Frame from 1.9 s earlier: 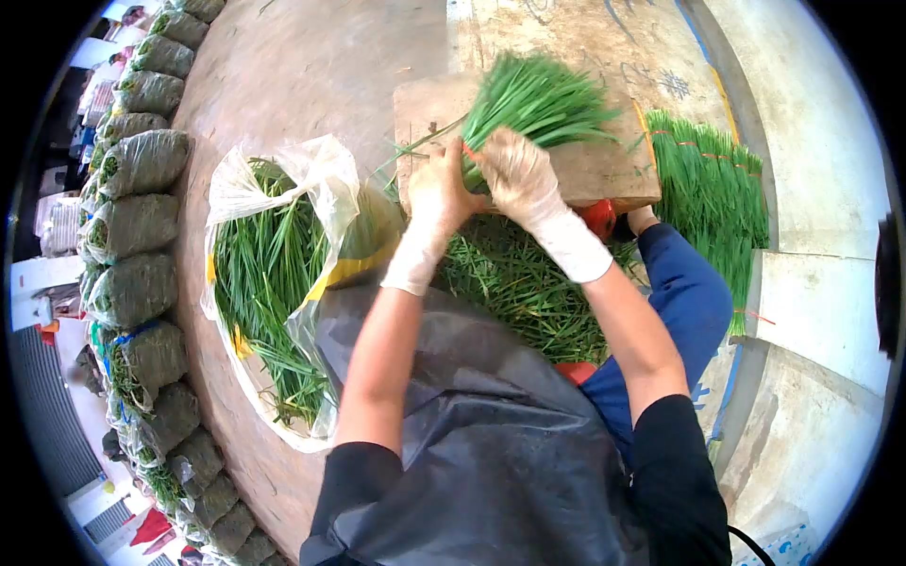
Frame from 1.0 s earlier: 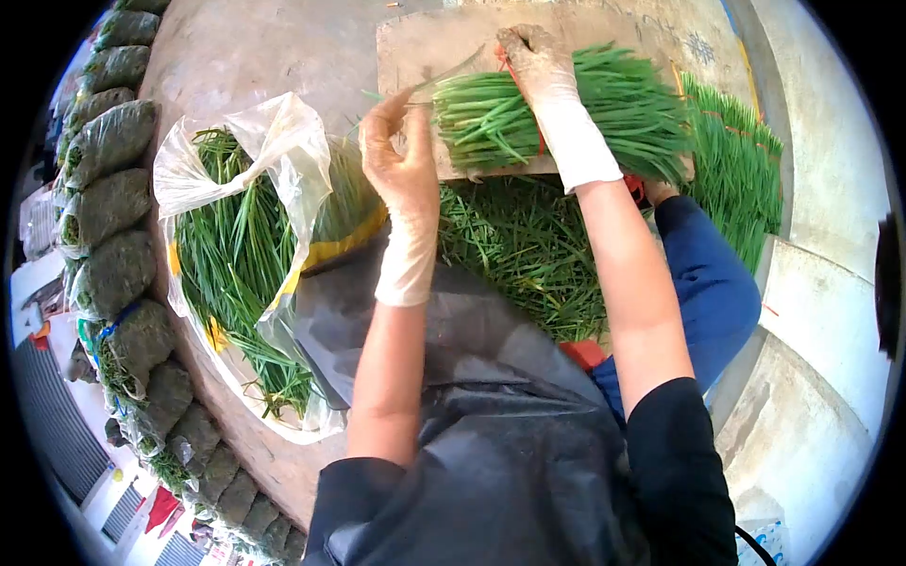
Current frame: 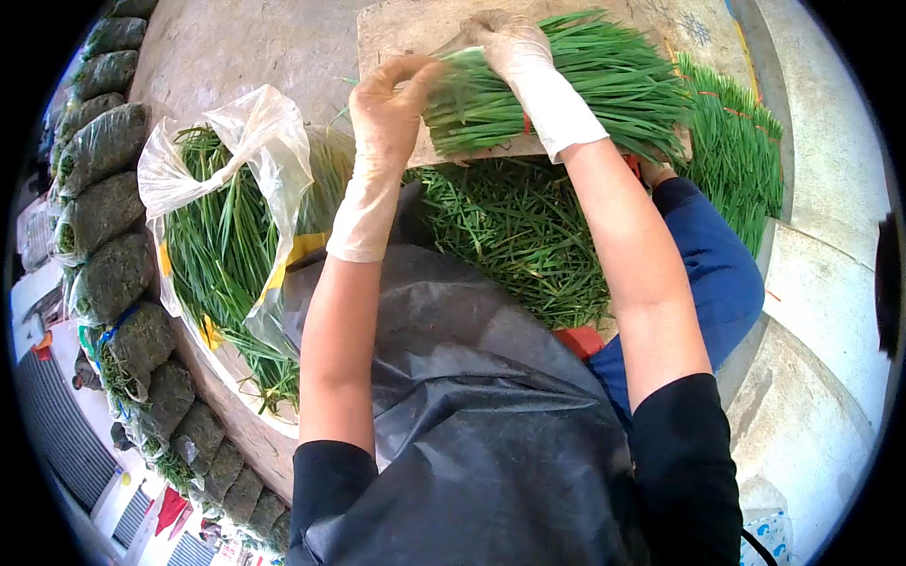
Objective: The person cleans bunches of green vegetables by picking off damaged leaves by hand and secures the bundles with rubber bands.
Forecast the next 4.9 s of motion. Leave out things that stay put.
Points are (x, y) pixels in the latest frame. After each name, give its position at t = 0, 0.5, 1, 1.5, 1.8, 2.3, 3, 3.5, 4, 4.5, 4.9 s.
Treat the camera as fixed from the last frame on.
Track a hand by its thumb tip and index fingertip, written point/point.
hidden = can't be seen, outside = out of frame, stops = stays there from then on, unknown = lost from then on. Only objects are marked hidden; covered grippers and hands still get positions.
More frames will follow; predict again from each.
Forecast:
bunch of green chives with red rubber band: (559, 91) (556, 86) (557, 86) (560, 84) (556, 86) (561, 87) (552, 90) (553, 88) (581, 85) (593, 81) (585, 91)
left hand: (433, 66)/(434, 64) (251, 223)/(243, 241) (445, 100)/(428, 103) (452, 99)/(445, 89) (353, 148)/(360, 138) (405, 82)/(401, 75) (452, 138)/(443, 131) (376, 177)/(378, 164) (492, 49)/(479, 39) (529, 147)/(493, 51) (507, 117)/(489, 79)
right hand: (458, 23)/(468, 20) (457, 22)/(466, 29) (458, 26)/(464, 30) (458, 25)/(465, 31) (460, 24)/(467, 28) (457, 26)/(463, 25) (461, 28)/(468, 26) (456, 27)/(462, 25) (491, 23)/(488, 29) outside/(478, 14) (528, 133)/(528, 155)

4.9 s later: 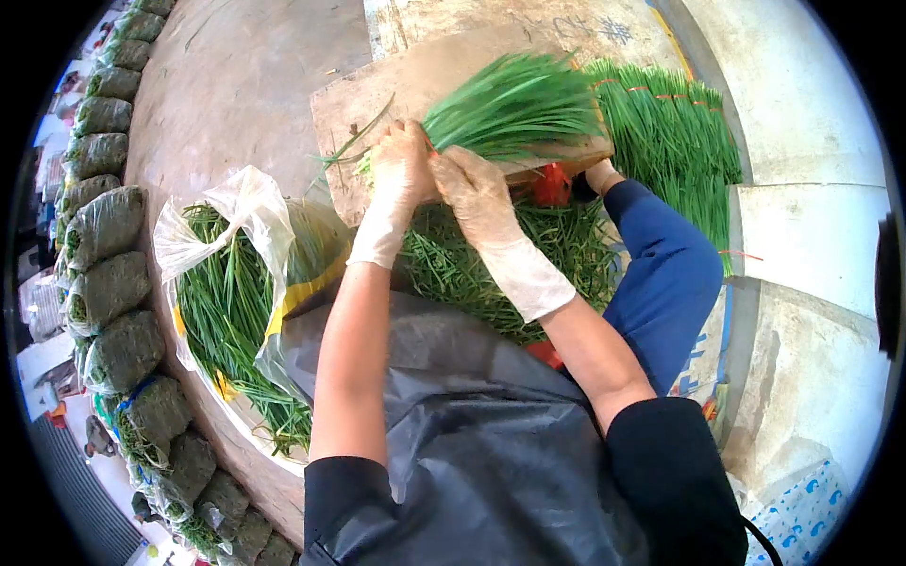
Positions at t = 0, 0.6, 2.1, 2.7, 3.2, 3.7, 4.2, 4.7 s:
bunch of green chives with red rubber band: (481, 122) (468, 155) (362, 339) (477, 370) (488, 435) outside (530, 504) (493, 453)
left hand: (435, 161)/(414, 133) (393, 218)/(386, 142) (433, 456)/(388, 370) (391, 416)/(387, 370) (412, 446)/(412, 404) (449, 506)/(440, 469) (444, 506)/(444, 446) (411, 452)/(415, 400)
right hand: (427, 166)/(437, 184) (535, 270)/(534, 233) (408, 438)/(424, 326) (499, 389)/(499, 349) unknown

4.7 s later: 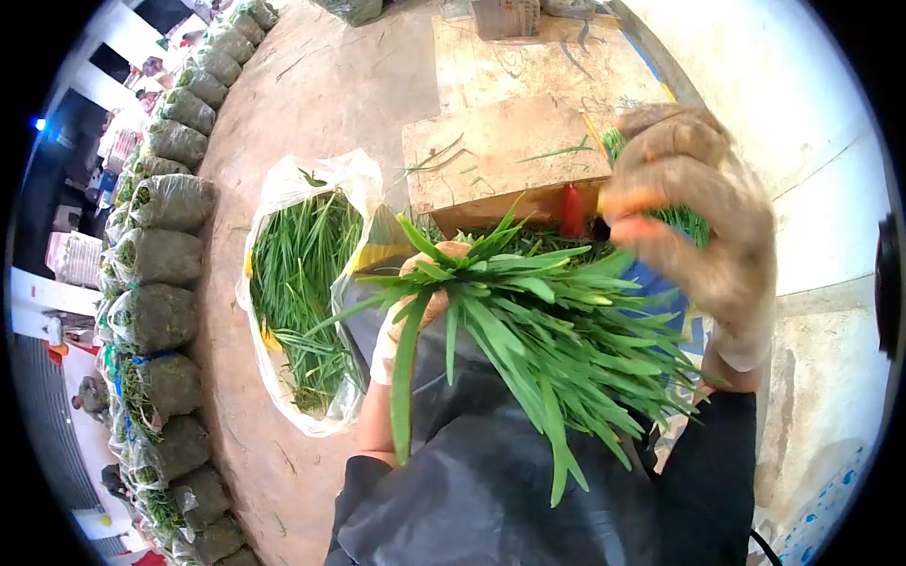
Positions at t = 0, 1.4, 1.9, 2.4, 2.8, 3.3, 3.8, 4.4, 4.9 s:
bunch of green chives with red rubber band: (521, 311) (501, 299) (499, 297) (500, 308) (510, 301) (495, 289) (495, 283) (468, 283) (478, 227)
left hand: (460, 285)/(467, 261) (455, 280)/(458, 260) (435, 280)/(450, 257) (437, 271)/(454, 259) (467, 286)/(470, 261) (437, 271)/(448, 249) (433, 270)/(445, 240) (448, 270)/(444, 244) (445, 236)/(429, 212)
right hand: (610, 235)/(601, 183) (535, 293)/(548, 246) (621, 223)/(624, 199) (487, 240)/(504, 213) (580, 217)/(591, 200) (605, 208)/(613, 201) (605, 250)/(619, 220) (519, 311)/(513, 278) (707, 178)/(692, 188)

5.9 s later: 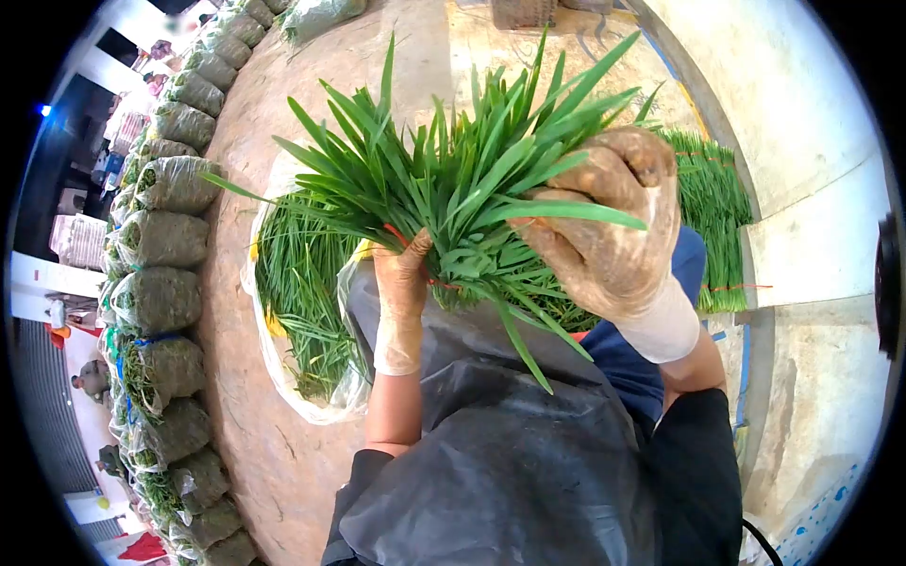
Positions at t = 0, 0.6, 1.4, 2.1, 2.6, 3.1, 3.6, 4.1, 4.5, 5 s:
bunch of green chives with red rubber band: (453, 205) (442, 191) (415, 176) (470, 179) (490, 196) (484, 203) (479, 218) (470, 209) (477, 215) (472, 181)
left hand: (429, 237)/(412, 204) (418, 220)/(394, 204) (397, 206)/(396, 188) (468, 211)/(449, 184) (452, 217)/(432, 192) (481, 224)/(462, 207) (488, 236)/(472, 220) (484, 233)/(467, 214) (480, 234)/(465, 217) (445, 222)/(411, 195)
right hand: (516, 230)/(533, 207) (604, 232)/(621, 192) (562, 272)/(573, 223) (473, 244)/(494, 183) (537, 198)/(545, 172) (549, 179)/(546, 138) (460, 186)/(461, 158) (448, 216)/(435, 171) (479, 210)/(496, 179) (531, 213)/(534, 170)

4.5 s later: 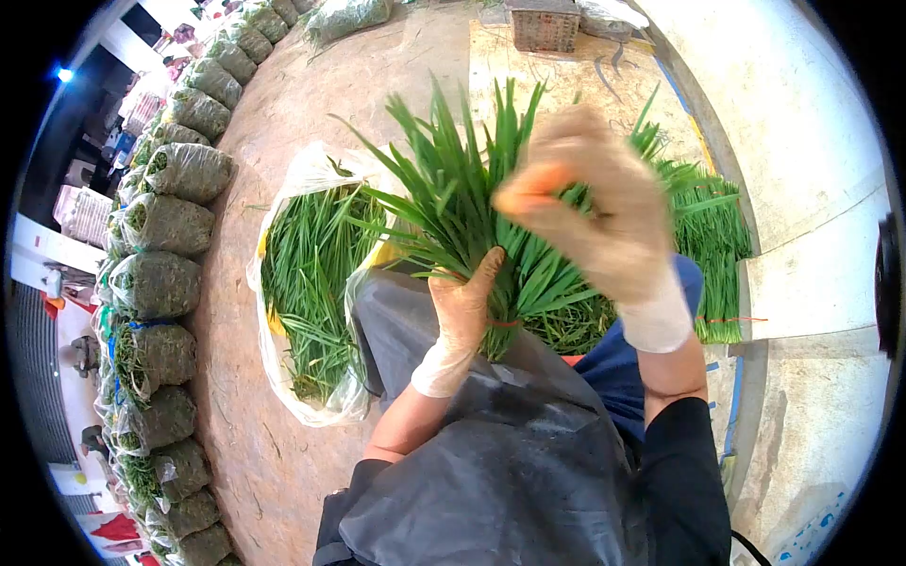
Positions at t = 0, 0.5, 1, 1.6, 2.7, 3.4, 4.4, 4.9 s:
bunch of green chives with red rubber band: (495, 233) (493, 201) (496, 205) (482, 204) (461, 199) (424, 238) (414, 318) (420, 320)
left hand: (497, 253)/(483, 235) (464, 238)/(432, 208) (467, 245)/(445, 218) (444, 228)/(425, 210) (448, 237)/(425, 217) (408, 228)/(404, 212) (404, 321)/(397, 310) (406, 317)/(400, 310)
right hand: (515, 231)/(530, 204) (553, 237)/(561, 198) (536, 250)/(550, 212) (614, 237)/(623, 211) (544, 245)/(551, 229) (506, 267)/(526, 204) (459, 343)/(460, 316) (505, 280)/(503, 279)

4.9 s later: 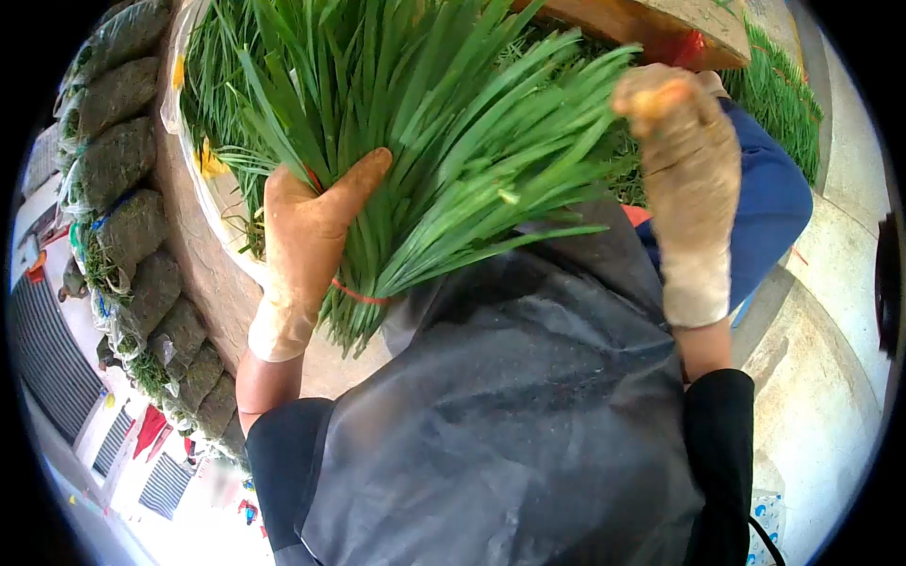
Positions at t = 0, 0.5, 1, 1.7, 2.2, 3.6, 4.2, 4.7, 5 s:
bunch of green chives with red rubber band: (411, 156) (409, 144) (443, 136) (379, 128) (405, 156) (429, 160) (418, 146) (415, 150) (429, 141)
left hand: (380, 156)/(371, 136) (388, 139)/(381, 122) (435, 180)/(371, 70) (332, 131)/(336, 111) (403, 154)/(402, 141) (413, 147)/(413, 138) (388, 119)/(396, 115) (386, 123)/(392, 115) (387, 116)/(394, 104)
right hand: (629, 118)/(612, 107) (498, 179)/(510, 133) (518, 90)/(511, 72) (586, 141)/(574, 120) (419, 140)/(414, 97) (503, 207)/(513, 169) (629, 82)/(635, 55) (519, 147)/(531, 126) (616, 198)/(629, 110)

